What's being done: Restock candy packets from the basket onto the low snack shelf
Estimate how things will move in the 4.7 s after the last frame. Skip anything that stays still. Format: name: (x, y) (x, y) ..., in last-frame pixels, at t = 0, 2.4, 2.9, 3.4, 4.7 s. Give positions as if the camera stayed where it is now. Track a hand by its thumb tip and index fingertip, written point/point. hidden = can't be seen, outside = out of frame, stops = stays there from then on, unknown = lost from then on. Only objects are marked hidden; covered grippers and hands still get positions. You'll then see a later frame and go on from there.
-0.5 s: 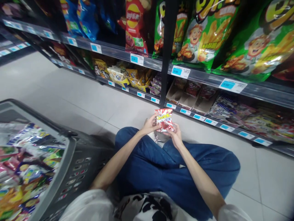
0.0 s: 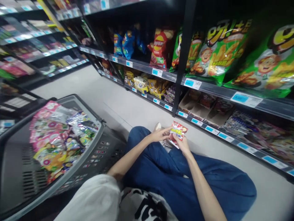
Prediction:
red QQ cola candy packet: (177, 134) (48, 125) (50, 158) (55, 220) hidden
right hand: (174, 134)/(173, 133) (42, 123)/(45, 122) unknown

